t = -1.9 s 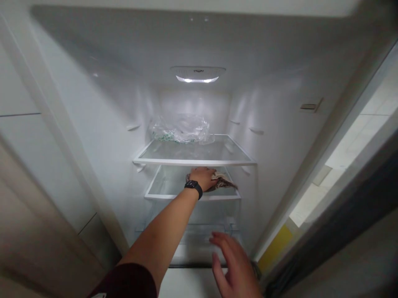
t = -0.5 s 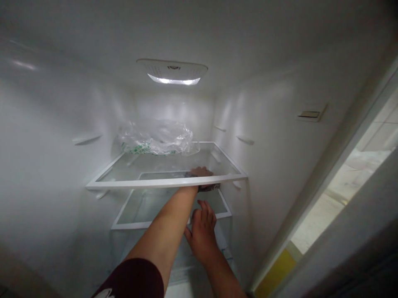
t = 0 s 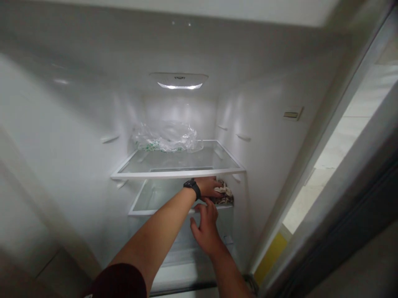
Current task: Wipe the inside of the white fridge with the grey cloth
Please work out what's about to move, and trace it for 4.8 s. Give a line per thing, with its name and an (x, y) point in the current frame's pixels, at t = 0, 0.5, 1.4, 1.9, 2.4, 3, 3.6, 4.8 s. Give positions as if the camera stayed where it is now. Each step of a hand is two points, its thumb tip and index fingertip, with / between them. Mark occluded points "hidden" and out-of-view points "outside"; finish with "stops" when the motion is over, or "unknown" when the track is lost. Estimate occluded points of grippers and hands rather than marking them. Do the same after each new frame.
grey patterned cloth: (221, 193) (203, 200) (163, 182) (168, 169) (171, 178) (175, 192) (182, 199) (185, 199)
left hand: (225, 198)/(222, 189) (205, 205)/(203, 195) (168, 173)/(164, 173) (170, 169)/(165, 167) unknown
right hand: (197, 219)/(196, 210) (208, 225)/(203, 216) (202, 215)/(200, 199) (202, 214)/(199, 199) (202, 215)/(199, 198) (210, 216)/(208, 205) (215, 237)/(219, 216) (199, 239)/(210, 213)

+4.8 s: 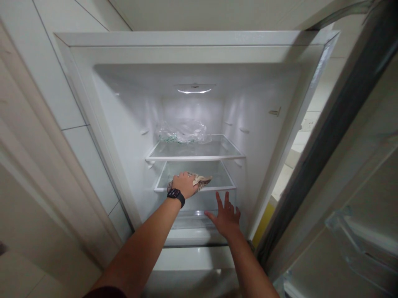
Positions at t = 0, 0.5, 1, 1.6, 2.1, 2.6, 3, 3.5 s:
right hand: (208, 211)/(217, 193) (204, 217)/(216, 191) stops

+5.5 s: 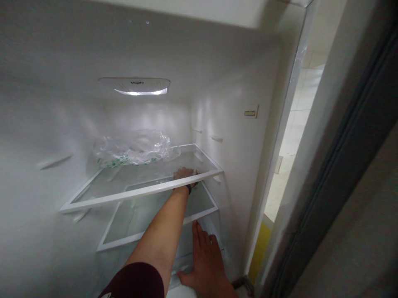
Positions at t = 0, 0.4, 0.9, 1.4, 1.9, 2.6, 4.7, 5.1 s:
grey patterned cloth: (194, 178) (200, 187) (188, 210) (139, 222) (139, 217) (139, 212) hidden (192, 182)
left hand: (198, 178)/(193, 174) (202, 188)/(198, 185) (190, 212)/(184, 204) (145, 221)/(138, 216) (141, 215)/(134, 212) (141, 208)/(136, 205) unknown
right hand: (184, 277)/(194, 226) (186, 272)/(194, 224) (184, 265)/(194, 224) (184, 265)/(194, 222) (183, 265)/(194, 222) (183, 265)/(194, 222) (183, 272)/(193, 222) (183, 273)/(192, 225)

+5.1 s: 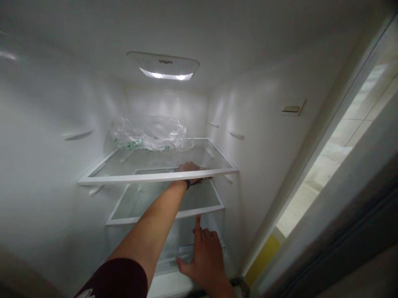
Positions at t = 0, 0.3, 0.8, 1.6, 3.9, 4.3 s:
grey patterned cloth: (200, 177) (207, 186) (212, 200) (153, 210) (193, 169) (204, 174)
left hand: (204, 174)/(199, 173) (210, 187)/(207, 181) (217, 207)/(212, 196) (157, 212)/(152, 206) (193, 172)/(189, 171) (209, 175)/(205, 173)

